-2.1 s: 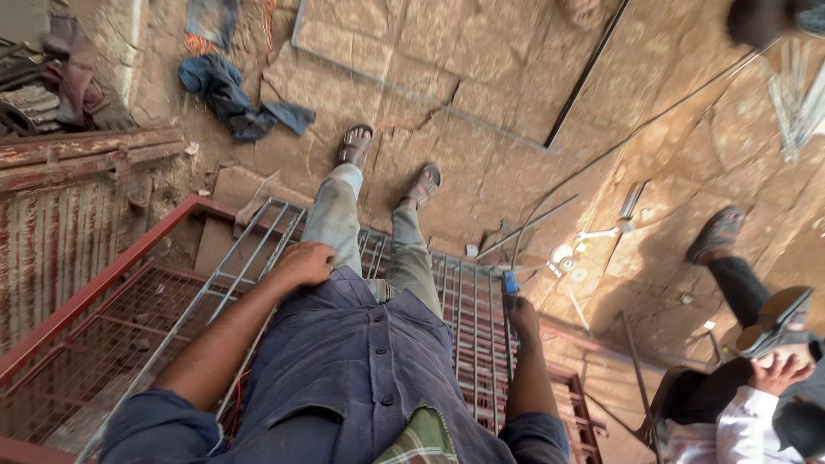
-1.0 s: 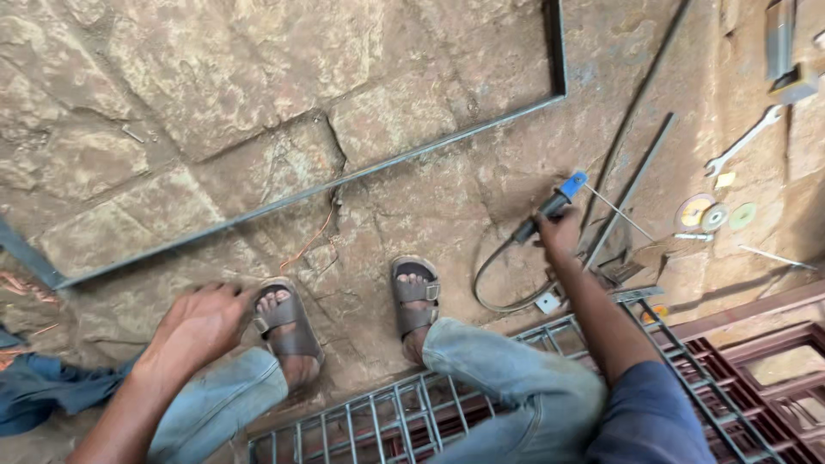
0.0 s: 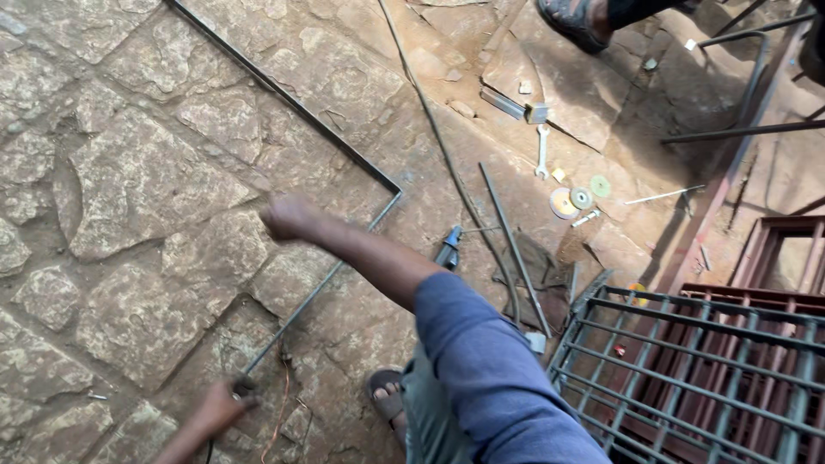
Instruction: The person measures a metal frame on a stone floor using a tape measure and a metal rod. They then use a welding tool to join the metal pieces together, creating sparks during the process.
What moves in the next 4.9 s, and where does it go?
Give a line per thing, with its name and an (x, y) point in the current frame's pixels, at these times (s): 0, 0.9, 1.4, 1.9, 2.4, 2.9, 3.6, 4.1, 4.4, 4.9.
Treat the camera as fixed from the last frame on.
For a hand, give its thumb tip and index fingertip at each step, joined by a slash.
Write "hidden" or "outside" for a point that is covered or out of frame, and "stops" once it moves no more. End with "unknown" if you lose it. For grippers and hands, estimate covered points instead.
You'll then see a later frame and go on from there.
rectangular metal frame: (277, 338) (277, 338) (277, 338) (277, 338) (235, 392) (243, 387) (247, 389) (240, 393) stops
blue tape measure: (242, 391) (273, 397) (293, 401) (281, 406) stops
left hand: (260, 402)/(255, 390) (327, 381)/(313, 370) (310, 381)/(304, 362) (151, 353)/(140, 338) (58, 354)/outside (15, 262)/outside (108, 410)/(87, 400) (119, 399)/(92, 394) (118, 402)/(94, 388) (124, 404)/(100, 394)
right hand: (275, 224)/(281, 223) (248, 252)/(261, 239) (244, 268)/(259, 249) (232, 263)/(246, 254) (307, 284)/(325, 278) (297, 310)/(304, 321) (303, 315)/(304, 323) (300, 317)/(302, 324) stops

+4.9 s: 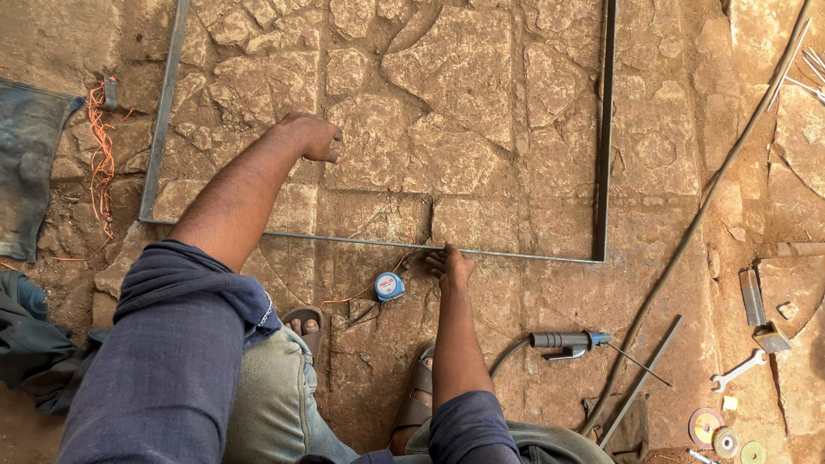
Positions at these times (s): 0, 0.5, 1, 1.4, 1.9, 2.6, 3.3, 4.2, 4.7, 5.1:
rectangular metal frame: (374, 242) (374, 242) (373, 244) (377, 244) (375, 245) (392, 241) (424, 215) (459, 198) (445, 189) (397, 166)
left hand: (336, 167)/(331, 142) (341, 157)/(344, 135) (337, 220)/(349, 196) (353, 258)/(345, 239) (356, 256)/(340, 244) (376, 251)/(356, 240) (381, 222)/(358, 210) (390, 211)/(367, 200) (392, 209)/(367, 203) (367, 202)/(363, 199)
right hand: (448, 245)/(442, 250) (449, 245)/(442, 247) (459, 244)/(450, 251) (460, 247)/(454, 252) (437, 245)/(430, 252) (457, 243)/(454, 242) (523, 221)/(495, 231) (561, 208)/(524, 217) (558, 191)/(528, 195) (429, 191)/(440, 159)

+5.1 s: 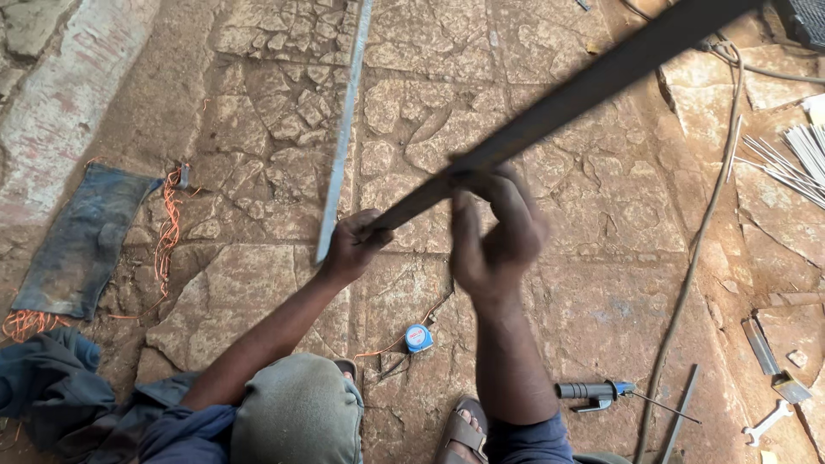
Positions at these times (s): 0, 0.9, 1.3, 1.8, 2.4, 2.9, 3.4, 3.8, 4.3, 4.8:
rectangular metal frame: (419, 200) (320, 225) (340, 269) (379, 292) (396, 300) (402, 300) (409, 301) (411, 297) stops
blue tape measure: (416, 338) (416, 338) (416, 338) (416, 338) (416, 338) (416, 338) (416, 338) (416, 338) (405, 323) (405, 331)
left hand: (392, 234)/(387, 235) (177, 243)/(135, 175) (190, 250)/(212, 251) (298, 277)/(304, 274) (316, 285)/(322, 288) (319, 289)/(320, 296) (320, 288)/(323, 295) (319, 287)/(322, 293) (320, 286)/(322, 301) (350, 281)/(347, 290)
right hand: (458, 189)/(464, 168) (343, 237)/(349, 237) (380, 272)/(391, 272) (422, 292)/(424, 298) (429, 301)/(428, 302) (432, 301)/(430, 299) (430, 302)/(432, 300) (429, 298)/(432, 297) (409, 334)/(401, 309) (406, 347)/(401, 320)

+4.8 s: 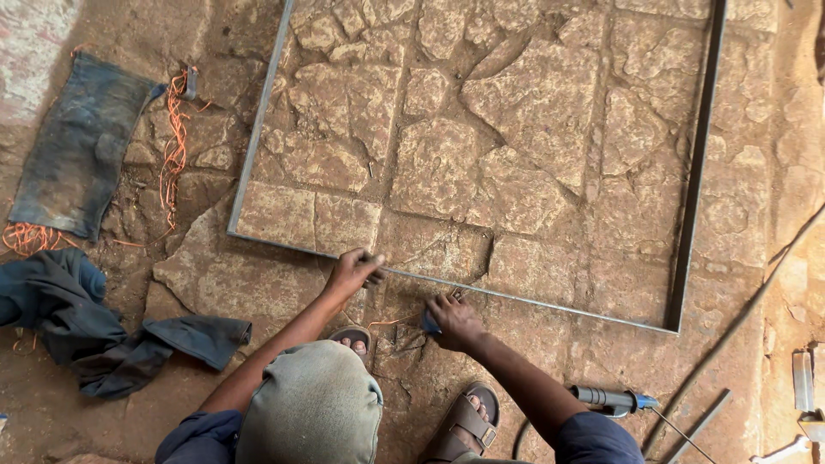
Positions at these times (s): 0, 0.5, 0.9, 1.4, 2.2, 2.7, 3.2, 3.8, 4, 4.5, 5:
rectangular metal frame: (449, 282) (472, 318) stops
blue tape measure: (432, 321) (436, 221) (473, 187) (471, 202) (353, 169) (408, 148) (306, 200) (321, 157) (322, 155) (324, 146) (256, 152)
left hand: (381, 259)/(377, 266) (437, 234)/(438, 194) (515, 278)/(563, 210) (522, 279)/(576, 238) (391, 191)/(379, 166) (451, 177)/(434, 163) (336, 201)/(332, 190) (347, 157)/(332, 155) (354, 152)/(336, 156) (354, 147)/(340, 146) (286, 164)/(259, 159)
right hand: (430, 336)/(429, 304) (457, 231)/(439, 211) (518, 182)/(508, 150) (513, 203)/(508, 183) (726, 133)/(678, 140) (468, 155)/(448, 153) (632, 139)/(612, 133) (618, 142)/(601, 136) (618, 142)/(601, 138) (616, 146)/(598, 143) (614, 169)/(600, 166)

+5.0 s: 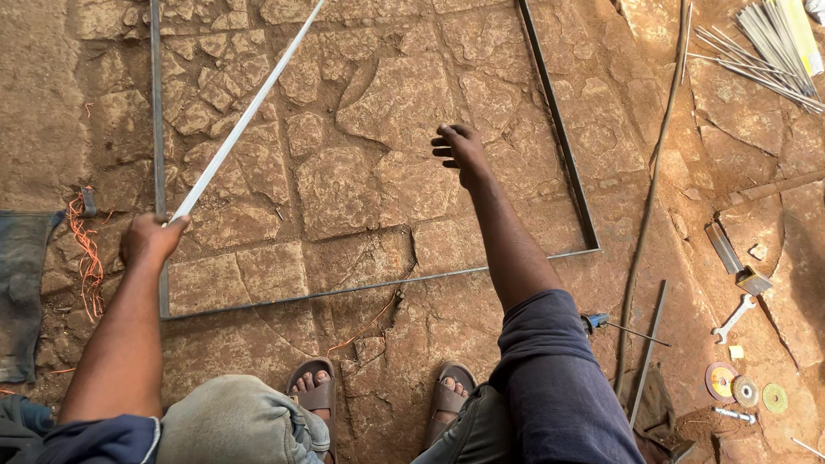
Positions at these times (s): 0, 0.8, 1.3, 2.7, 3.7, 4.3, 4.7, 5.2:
rectangular metal frame: (380, 285) (380, 285) (380, 285) (315, 284) (337, 286) (344, 288) (351, 290) (358, 290)
blue tape measure: (165, 227) (99, 329) (112, 355) (108, 338) (118, 337) (124, 334) (123, 337) (131, 336)
left hand: (187, 219)/(163, 224) (133, 309)/(111, 315) (141, 340)/(125, 343) (129, 330)/(117, 335) (136, 330)/(124, 333) (140, 328)/(127, 330) (139, 331)/(125, 332) (148, 331)/(134, 334)
right hand: (443, 127)/(439, 131) (442, 144)/(445, 145) (410, 204)/(415, 200) (373, 289)/(373, 279) (378, 290)/(382, 286) (381, 294)/(384, 289) (383, 294)/(383, 286) (385, 292)/(391, 290)

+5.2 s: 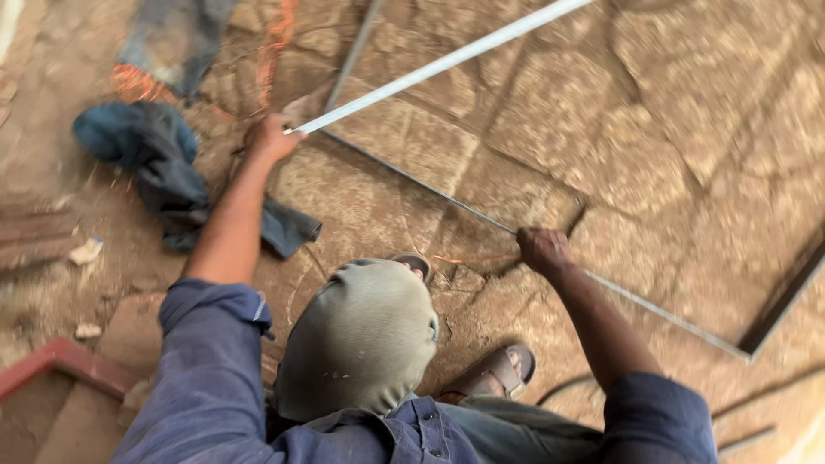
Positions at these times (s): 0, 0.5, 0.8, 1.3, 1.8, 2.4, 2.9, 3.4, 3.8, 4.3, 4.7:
rectangular metal frame: (496, 223) (518, 228) (518, 228) (518, 228) (513, 218) (521, 212) (524, 213) (526, 215) (548, 228) (544, 224) (541, 222)
blue tape measure: (290, 133) (441, 164) (608, 250) (689, 313) (783, 376) (765, 378) (761, 372) (766, 377) (767, 372) stops
left hand: (304, 138)/(292, 131) (472, 149)/(466, 146) (612, 224)/(610, 221) (698, 306)/(676, 275) (431, 183)/(438, 141) (428, 163)/(437, 145) (419, 156)/(427, 142) (406, 145)/(415, 132) (502, 222)/(515, 190) (518, 208)/(527, 202) (517, 203)/(515, 202)
right hand: (518, 242)/(524, 242) (565, 256)/(580, 217) (618, 283)/(675, 243) (685, 319)/(733, 306) (773, 385)/(787, 372) (758, 385)/(768, 375) (755, 383)/(763, 368) (758, 385)/(764, 374) (760, 384)/(763, 369) stops

